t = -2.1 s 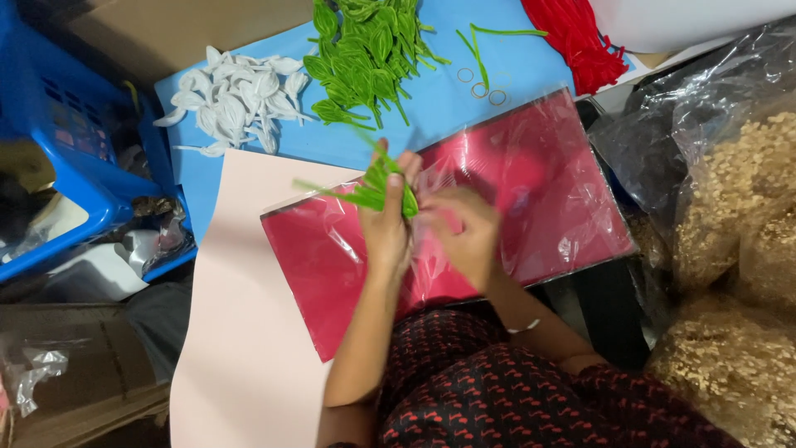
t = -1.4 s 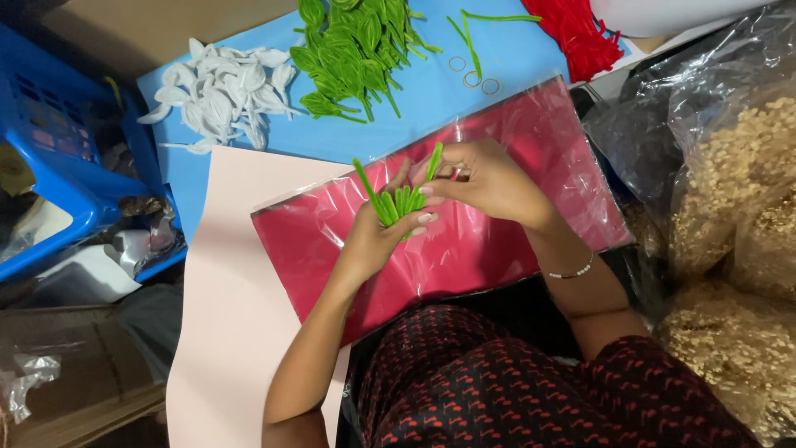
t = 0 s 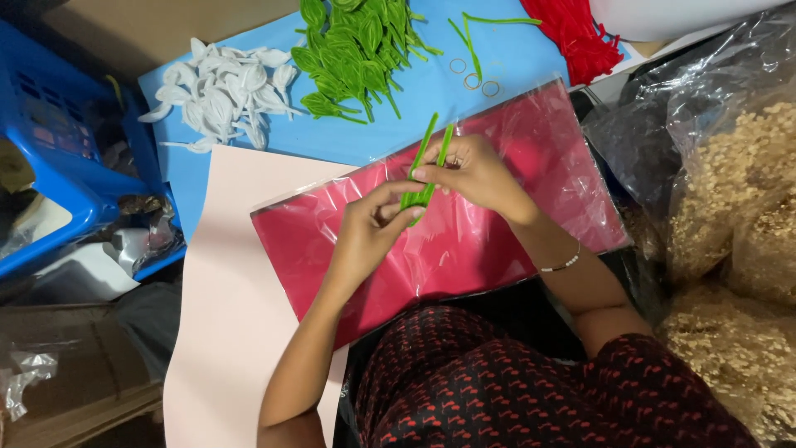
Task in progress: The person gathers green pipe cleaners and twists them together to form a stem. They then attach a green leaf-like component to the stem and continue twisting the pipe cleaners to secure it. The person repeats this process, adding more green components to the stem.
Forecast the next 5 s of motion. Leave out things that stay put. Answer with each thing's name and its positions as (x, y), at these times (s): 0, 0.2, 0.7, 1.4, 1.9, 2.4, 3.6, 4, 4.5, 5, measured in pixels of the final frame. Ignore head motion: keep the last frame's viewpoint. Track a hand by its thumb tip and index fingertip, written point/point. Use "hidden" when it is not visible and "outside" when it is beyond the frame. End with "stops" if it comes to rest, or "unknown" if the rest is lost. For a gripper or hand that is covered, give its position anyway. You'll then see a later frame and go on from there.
green pipe cleaner leaf: (418, 193) (415, 199) (407, 182) (416, 205) (426, 223) (422, 227) (411, 169) (414, 184) (409, 178) (403, 170)
left hand: (411, 210)/(412, 188) (414, 217)/(420, 189) (419, 207)/(415, 179) (421, 235)/(424, 202) (430, 254)/(439, 221) (421, 253)/(433, 224) (413, 173)/(399, 161) (422, 188)/(411, 172) (412, 184)/(406, 168) (403, 169)/(395, 158)
right hand: (414, 173)/(417, 167) (414, 174)/(416, 167) (424, 170)/(420, 150) (427, 189)/(415, 172) (437, 209)/(404, 171) (433, 208)/(419, 194) (432, 157)/(432, 143) (434, 167)/(431, 154) (430, 151)/(434, 147) (426, 160)/(439, 146)

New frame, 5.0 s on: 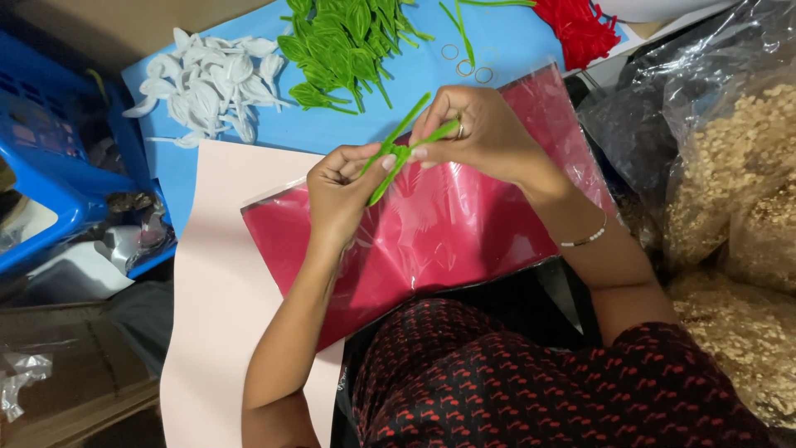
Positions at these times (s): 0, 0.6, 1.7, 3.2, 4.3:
green pipe cleaner leaf: (389, 163) (387, 157) (353, 150) (362, 161) (363, 186)
left hand: (391, 162)/(382, 151) (394, 161)/(377, 143) (347, 141)/(343, 131) (363, 148)/(364, 131) (387, 188)/(390, 179)
right hand: (412, 152)/(425, 138) (409, 146)/(419, 130) (372, 146)/(364, 146) (376, 155)/(377, 152) (392, 165)/(402, 172)

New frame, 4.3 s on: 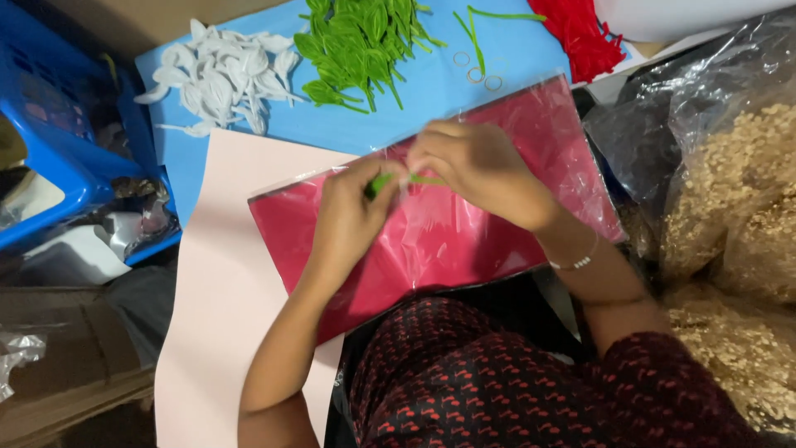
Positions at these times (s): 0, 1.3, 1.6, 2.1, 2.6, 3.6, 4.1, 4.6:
green pipe cleaner leaf: (383, 183) (421, 160) (432, 167) (391, 165) (400, 171) (417, 177) (411, 173) (405, 172)
left hand: (407, 185)/(411, 177) (417, 167)/(415, 171) (419, 174)/(422, 184) (382, 173)/(360, 151) (402, 173)/(389, 153) (410, 181)/(408, 153) (403, 183)/(404, 159) (395, 180)/(399, 161)
right hand: (413, 164)/(421, 171) (428, 162)/(424, 150) (433, 171)/(424, 159) (428, 165)/(423, 163) (413, 201)/(418, 192) (429, 168)/(425, 161) (423, 164)/(421, 161) (412, 169)/(414, 160)

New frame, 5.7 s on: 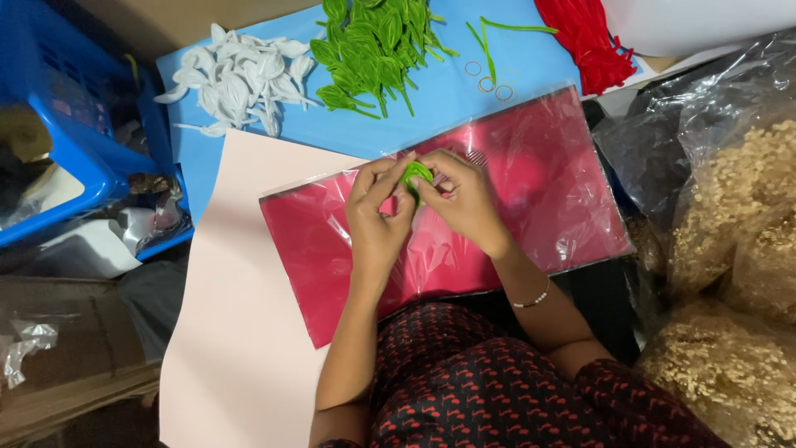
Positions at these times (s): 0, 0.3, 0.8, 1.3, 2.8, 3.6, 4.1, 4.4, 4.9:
green pipe cleaner leaf: (417, 177) (412, 176) (410, 175) (423, 161) (421, 170) (438, 203) (439, 193) (426, 170) (433, 173)
left hand: (403, 188)/(409, 156) (404, 186)/(407, 156) (407, 173)/(407, 152) (419, 188)/(409, 159) (409, 180)/(412, 156) (440, 209)/(444, 194) (434, 208)/(438, 183) (420, 174)/(424, 158) (418, 178)/(429, 149)
right hand: (417, 180)/(414, 168) (415, 181)/(410, 171) (419, 169)/(422, 161) (432, 156)/(438, 146) (430, 167)/(431, 150) (445, 187)/(437, 177) (451, 183)/(447, 168) (437, 174)/(438, 153) (448, 156)/(440, 156)

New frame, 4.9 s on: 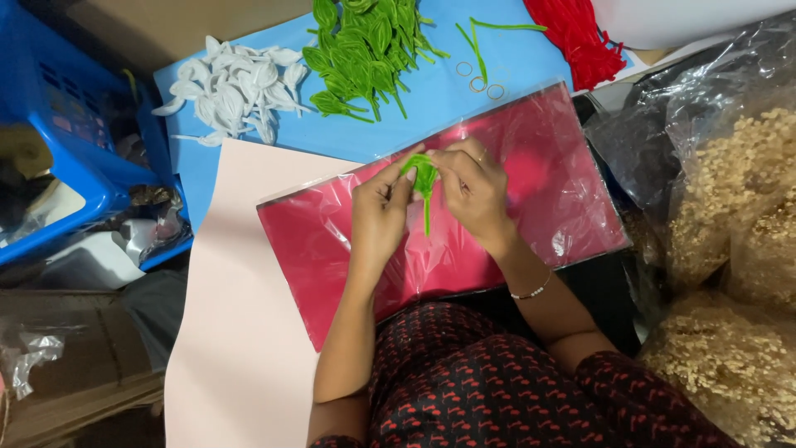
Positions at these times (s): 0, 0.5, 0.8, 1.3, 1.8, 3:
green pipe cleaner leaf: (423, 173) (412, 168) (420, 175) (392, 156) (405, 160) (404, 163)
left hand: (408, 178)/(418, 150) (396, 181)/(406, 144) (403, 181)/(418, 146) (377, 170)/(379, 132) (398, 167)/(396, 134) (363, 173)/(360, 133)
right hand: (437, 155)/(429, 156) (424, 160)/(422, 148) (423, 158)/(420, 150) (412, 191)/(408, 181) (412, 183)/(416, 150) (419, 183)/(416, 152)

